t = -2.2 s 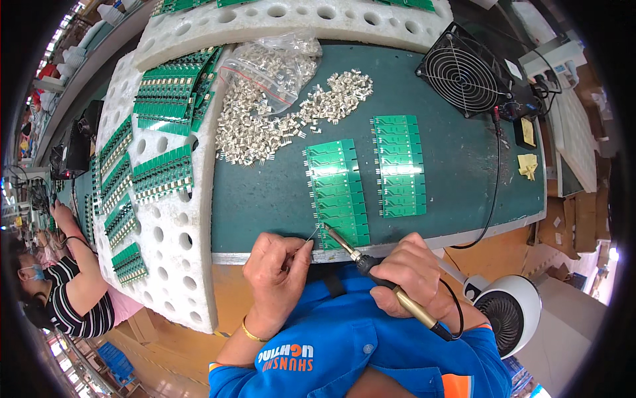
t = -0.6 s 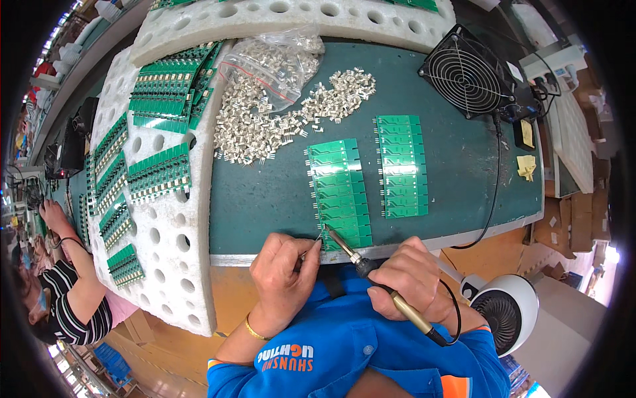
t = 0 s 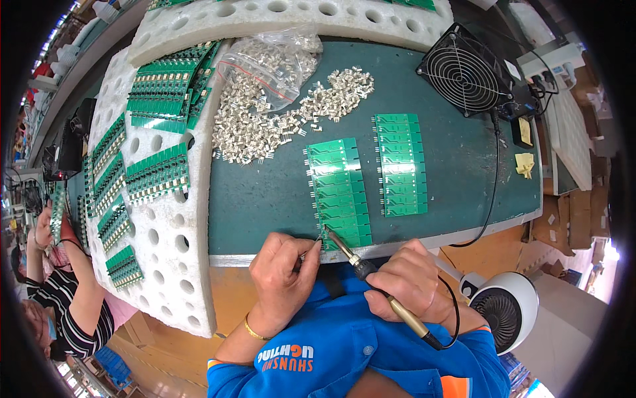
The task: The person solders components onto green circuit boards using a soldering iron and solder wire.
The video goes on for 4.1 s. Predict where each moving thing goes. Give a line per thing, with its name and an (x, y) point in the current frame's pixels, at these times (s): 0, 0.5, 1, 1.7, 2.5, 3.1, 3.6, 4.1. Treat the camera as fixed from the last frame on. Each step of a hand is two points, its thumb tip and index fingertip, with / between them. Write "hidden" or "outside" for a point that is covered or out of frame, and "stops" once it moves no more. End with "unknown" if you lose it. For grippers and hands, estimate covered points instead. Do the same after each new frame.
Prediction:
soldering iron: (379, 284) (380, 284) (383, 278) (382, 281) (392, 259) (396, 262) (392, 267) (387, 270)
right hand: (360, 291)/(370, 276) (362, 291)/(371, 277) (370, 283)/(376, 273) (367, 290)/(378, 277) (382, 264)/(388, 254) (389, 266)/(396, 258) (382, 276)/(391, 265) (375, 278)/(387, 266)

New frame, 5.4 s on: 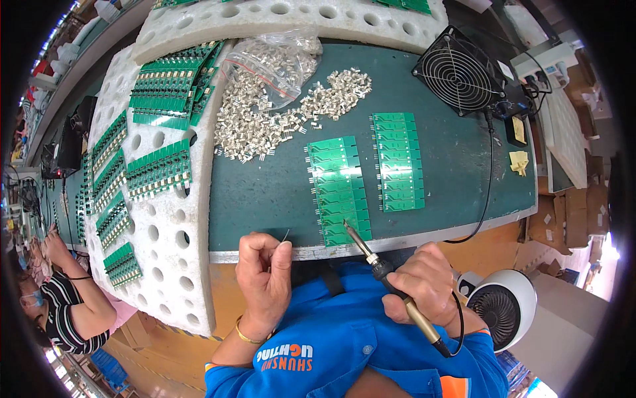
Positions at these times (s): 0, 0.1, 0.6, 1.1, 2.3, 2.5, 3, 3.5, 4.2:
solder wire: (285, 237) (285, 239) (303, 251) (299, 251) (314, 242) stops
left hand: (286, 243)/(274, 248) (287, 246)/(275, 250) (299, 257)/(289, 262) (293, 258)/(285, 262) (307, 250)/(304, 251) (306, 250)/(304, 250) (309, 251)/(307, 250) stops
right hand: (369, 299)/(389, 279) (372, 298)/(390, 278) (379, 296)/(393, 275) (382, 289)/(395, 267) (370, 281)/(382, 270) (370, 281)/(382, 270) (370, 279)/(382, 269) (369, 282)/(381, 270) (359, 301)/(376, 278)

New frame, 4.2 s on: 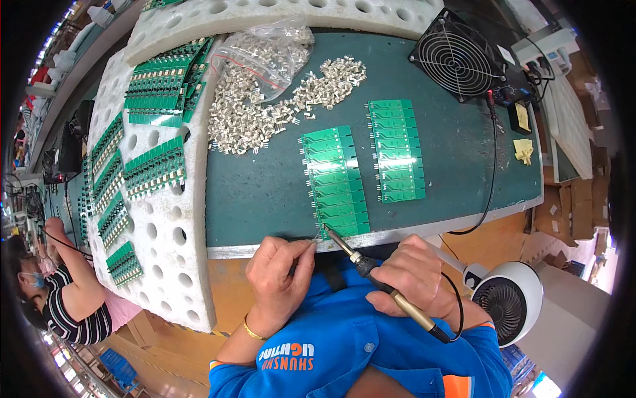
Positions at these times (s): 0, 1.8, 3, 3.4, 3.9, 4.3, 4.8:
right hand: (358, 296)/(375, 272) (355, 300)/(374, 276) (351, 307)/(374, 280) (366, 290)/(383, 269) (372, 289)/(384, 274) (369, 284)/(382, 272) (374, 278)/(383, 272)

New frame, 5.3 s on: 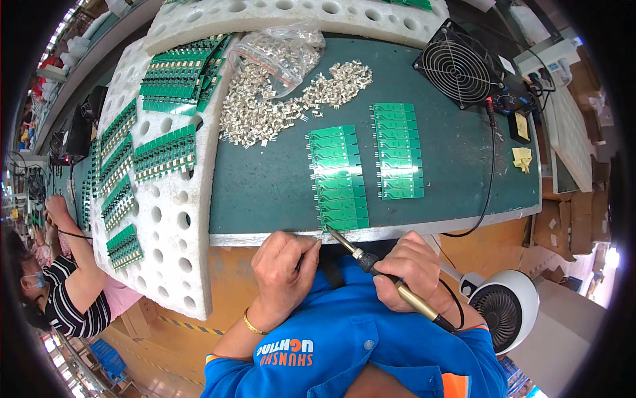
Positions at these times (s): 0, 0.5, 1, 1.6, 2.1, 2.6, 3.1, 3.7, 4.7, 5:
soldering iron: (383, 274) (379, 279) (377, 283) (381, 277) (380, 280) (378, 283) (375, 286) (377, 280) (370, 288) (365, 292)
right hand: (370, 274)/(380, 267) (356, 292)/(375, 272) (353, 295)/(373, 274) (362, 281)/(377, 269) (361, 286)/(376, 273) (357, 293)/(374, 275) (352, 298)/(372, 279) (358, 290)/(374, 273) (345, 303)/(368, 282) (340, 304)/(364, 286)

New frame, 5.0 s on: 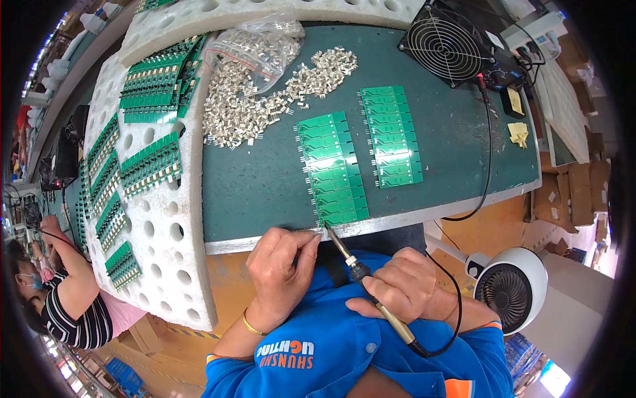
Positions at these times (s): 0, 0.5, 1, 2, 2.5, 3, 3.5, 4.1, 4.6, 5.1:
soldering iron: (371, 287) (384, 258) (353, 219) (354, 208) (373, 202) (370, 213) (366, 225) (358, 229) (369, 216) (389, 206)
solder wire: (320, 233) (290, 230) (284, 229) (276, 212) (293, 193) (289, 207) (290, 216) (285, 220) (296, 220) (316, 212)
green circuit board panel: (332, 167) (332, 167) (332, 167) (332, 167) (338, 158) (329, 170) (327, 183) (323, 186) (330, 181) (338, 176)
left hand: (314, 238)/(310, 237) (292, 237)/(283, 239) (290, 227)/(285, 230) (286, 204)/(303, 197) (317, 188)/(327, 186) (315, 205)/(324, 202) (309, 213)/(320, 214) (310, 226)/(314, 217) (329, 235)/(325, 211) (348, 226)/(344, 201)
right hand: (346, 301)/(369, 281) (361, 292)/(375, 264) (356, 238)/(344, 234) (357, 227)/(345, 228) (365, 225)/(357, 224) (358, 234)/(355, 238) (355, 243)/(350, 248) (352, 247)/(344, 250) (357, 236)/(357, 233) (368, 219)/(377, 220)

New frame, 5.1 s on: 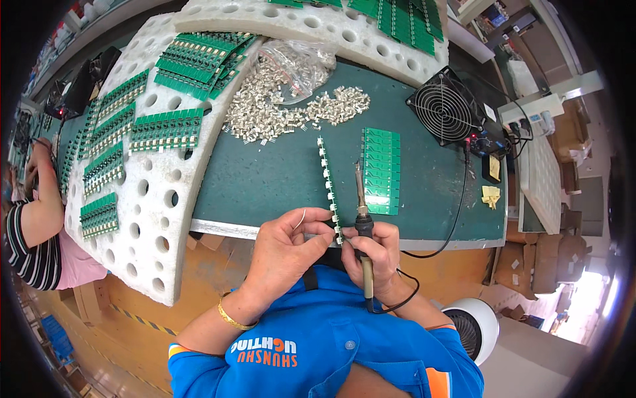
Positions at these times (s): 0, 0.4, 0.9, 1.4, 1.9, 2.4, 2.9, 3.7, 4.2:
soldering iron: (365, 229) (366, 228) (343, 233) (334, 236) (344, 240) (359, 271) (358, 271) (358, 276) (356, 281)
solder wire: (301, 219) (304, 219) (286, 224) (277, 234) (276, 241) stops
green circuit board panel: (330, 191) (332, 189) (317, 193) (307, 196) stops
left hand: (326, 237)/(327, 215) (329, 237)/(330, 216) (311, 240)/(307, 222) (301, 241)/(298, 231) (297, 244)/(297, 241) stops
right hand: (342, 238)/(353, 237) (344, 237)/(355, 235) (330, 248)/(330, 244) (323, 257)/(323, 246) (332, 269)/(337, 249) (354, 288)/(352, 276) (351, 283)/(351, 276) (351, 291)/(350, 283) (349, 290)/(347, 285)

